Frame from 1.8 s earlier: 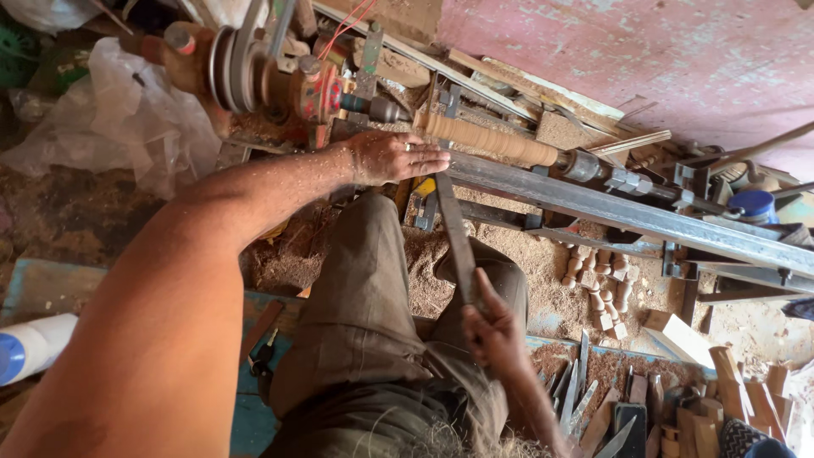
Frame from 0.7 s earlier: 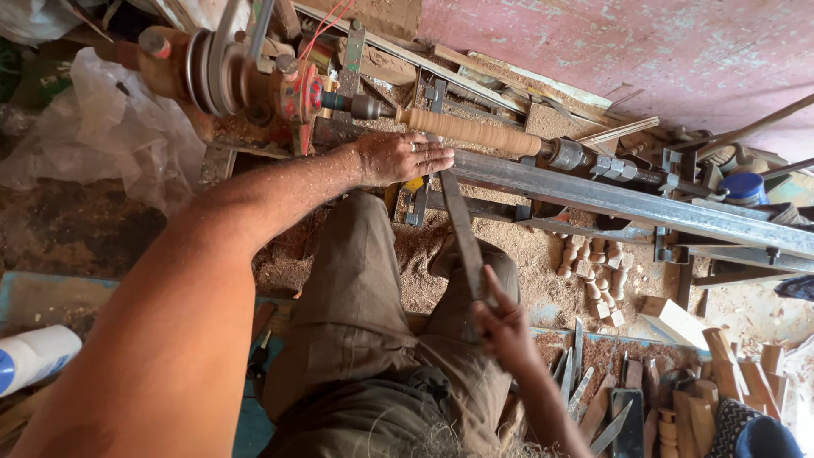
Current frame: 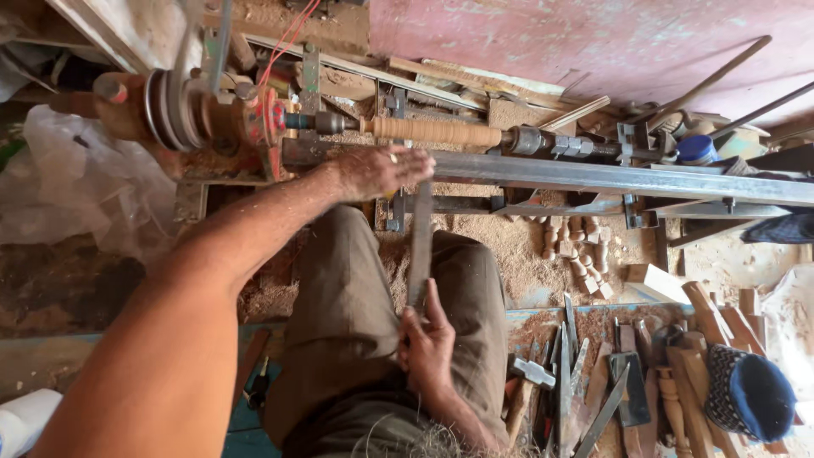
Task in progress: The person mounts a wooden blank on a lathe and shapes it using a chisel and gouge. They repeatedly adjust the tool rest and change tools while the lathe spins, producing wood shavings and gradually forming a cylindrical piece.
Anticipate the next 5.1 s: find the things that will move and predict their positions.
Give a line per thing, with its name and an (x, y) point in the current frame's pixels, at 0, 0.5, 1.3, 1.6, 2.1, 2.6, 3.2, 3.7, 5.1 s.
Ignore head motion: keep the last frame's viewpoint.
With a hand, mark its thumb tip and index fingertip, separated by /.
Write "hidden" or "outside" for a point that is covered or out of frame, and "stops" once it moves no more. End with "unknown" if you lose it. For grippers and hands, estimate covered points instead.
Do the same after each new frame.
long flat steel chisel: (421, 242) (454, 238) (423, 239) (444, 234) (437, 236) (441, 236) (431, 240) (461, 232) (439, 238)
left hand: (401, 172)/(432, 168) (402, 167)/(436, 170) (403, 166)/(429, 166) (403, 166)/(427, 167) (399, 166)/(424, 167) (403, 169)/(422, 167) (409, 168)/(439, 165) (414, 168)/(441, 162) (399, 169)/(447, 163)
right hand: (406, 311)/(431, 278) (469, 306)/(478, 271) (414, 308)/(435, 273) (461, 305)/(470, 270) (448, 309)/(459, 272) (458, 306)/(464, 272) (418, 310)/(440, 279) (484, 298)/(487, 263) (431, 308)/(448, 275)

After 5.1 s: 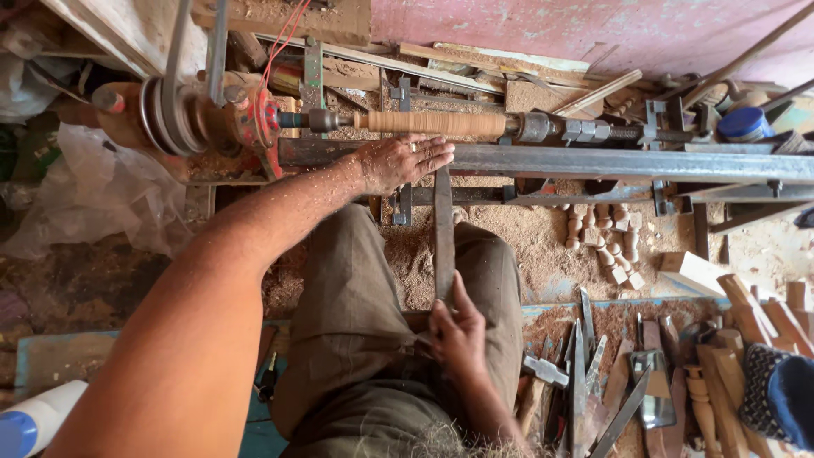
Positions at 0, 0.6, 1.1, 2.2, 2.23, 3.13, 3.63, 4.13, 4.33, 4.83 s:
long flat steel chisel: (444, 233) (474, 233) (497, 222) (483, 237) (488, 235) (514, 224) (565, 370) (563, 380) (580, 360) (580, 360)
left hand: (404, 161)/(452, 154) (422, 165)/(469, 158) (421, 169)/(469, 157) (448, 158)/(496, 159) (449, 158)/(496, 160) (460, 165)/(490, 156) unknown
right hand: (436, 304)/(454, 270) (481, 305)/(495, 271) (529, 281)/(525, 251) (472, 304)/(491, 274) (477, 303)/(495, 274) (543, 294)/(543, 264) (536, 440)/(543, 433) (534, 446)/(524, 457) (527, 453)/outside outside/(468, 450)

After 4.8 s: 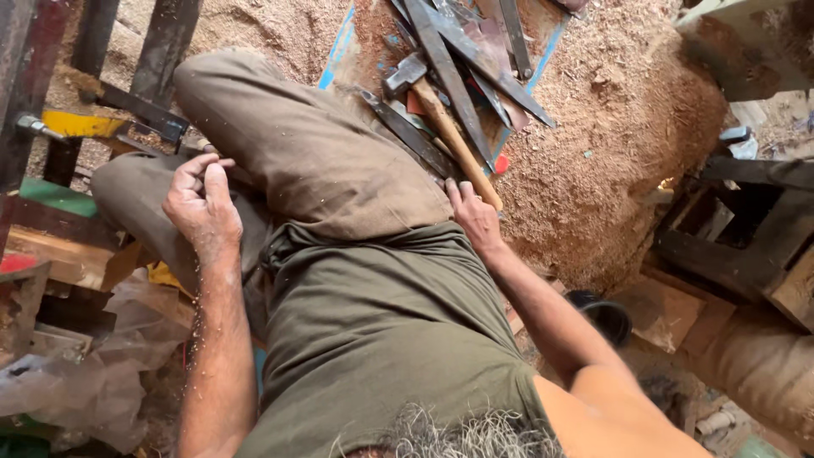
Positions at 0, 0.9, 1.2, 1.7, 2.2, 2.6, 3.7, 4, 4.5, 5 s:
wide chisel with wooden handle: (420, 144) outside outside outside outside outside (161, 8) (163, 21) (157, 42) (149, 63)
left hand: (212, 166)/(214, 159) (148, 11)/outside outside outside outside outside (124, 14)/outside (119, 25)/outside (109, 45)/outside (107, 65)/(68, 4)
right hand: (456, 198)/(453, 181) (172, 27)/outside (167, 17)/outside (172, 12)/outside (176, 14)/outside (169, 19)/outside (162, 42)/outside (164, 57)/(116, 0) (158, 75)/(108, 19) (149, 94)/(104, 37)

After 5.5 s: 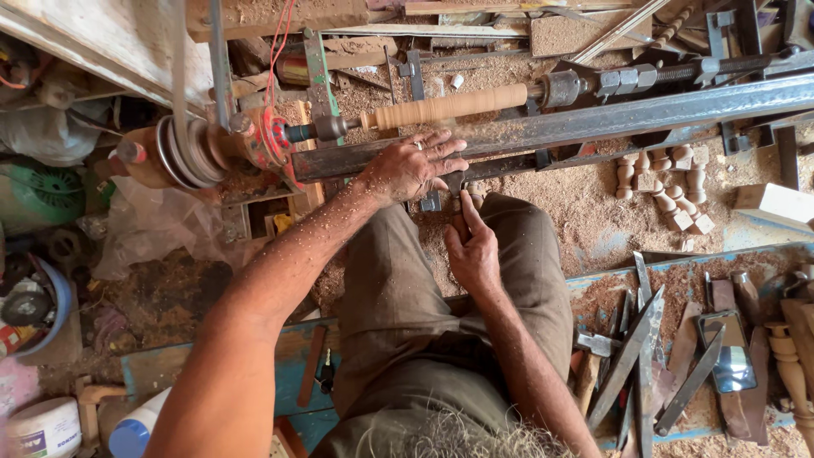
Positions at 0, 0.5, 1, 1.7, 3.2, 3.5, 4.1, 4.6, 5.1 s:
wide chisel with wooden handle: (455, 201) (447, 205) (447, 204) (424, 208) (390, 212) (391, 214) (406, 211) (434, 204) (450, 202)
left hand: (445, 192)/(466, 164) (438, 197)/(459, 167) (438, 198)/(457, 167) (413, 199)/(434, 170) (379, 201)/(394, 168) (380, 200)/(397, 168) (394, 197)/(411, 166) (418, 188)/(437, 164) (438, 186)/(456, 158)
right hand: (449, 226)/(467, 190) (442, 232)/(458, 194) (440, 232)/(457, 194) (418, 235)/(435, 198) (380, 242)/(399, 203) (381, 245)/(401, 206) (396, 239)/(414, 201) (421, 230)/(439, 195) (438, 231)/(455, 196)

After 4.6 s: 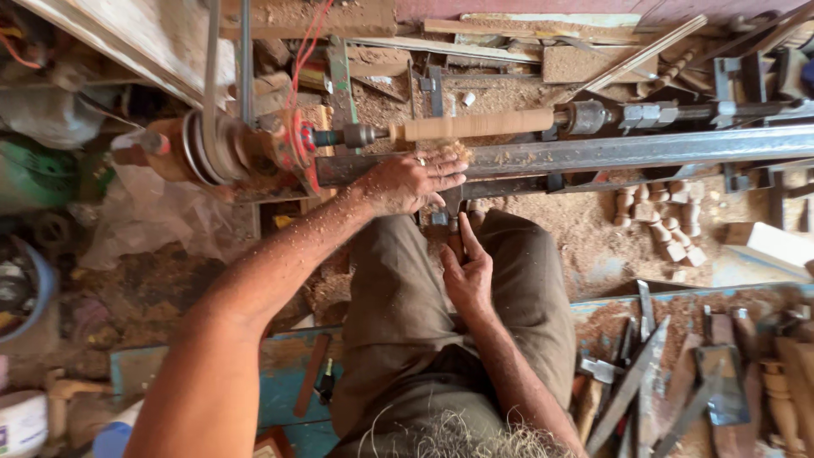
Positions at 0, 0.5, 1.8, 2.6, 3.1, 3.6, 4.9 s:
wide chisel with wooden handle: (453, 221) (466, 221) (533, 217) (574, 214) (602, 392) (578, 411) (578, 411)
left hand: (441, 204)/(462, 182) (460, 204)/(480, 178) (519, 203)/(537, 174) (559, 197)/(578, 169) (525, 144)/(521, 124) (539, 223)/(526, 219) (468, 261)/(471, 262)
right hand: (441, 247)/(461, 213) (458, 248)/(476, 215) (520, 242)/(540, 210) (559, 237)/(575, 205) (581, 402)/(588, 388) outside (585, 434)/(612, 432)

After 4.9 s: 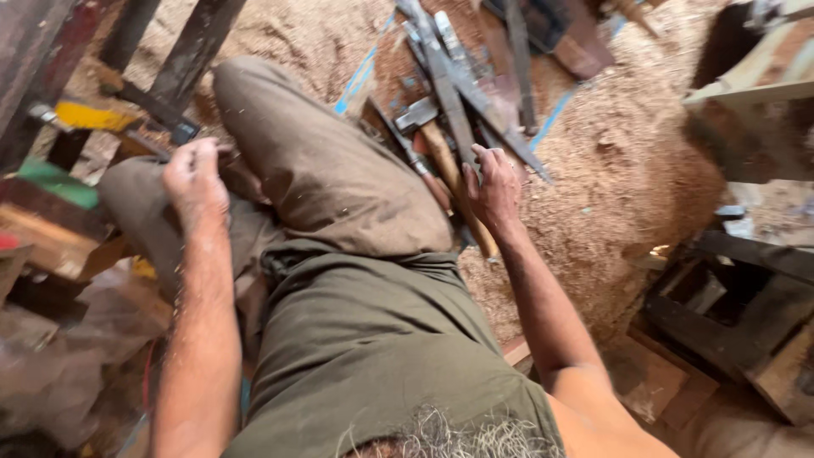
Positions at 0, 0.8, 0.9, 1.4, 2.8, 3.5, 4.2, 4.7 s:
long steel file with pointed tang: (481, 102) (467, 76) (471, 73) (432, 37) stops
pointed steel turning tool: hidden hidden hidden hidden (532, 122) (26, 147) (8, 140) (17, 133)
left hand: (206, 145)/(215, 141) (204, 146)/(212, 142) (206, 146)/(214, 142) (207, 136)/(214, 135) (345, 376)/(322, 376) (19, 174)/outside (36, 176)/outside (40, 175)/outside
right hand: (459, 170)/(474, 145) (495, 151)/(510, 118) (505, 139)/(513, 123) (467, 178)/(482, 178) (561, 184)/(573, 172) (43, 189)/outside (34, 183)/outside (45, 179)/(6, 110)

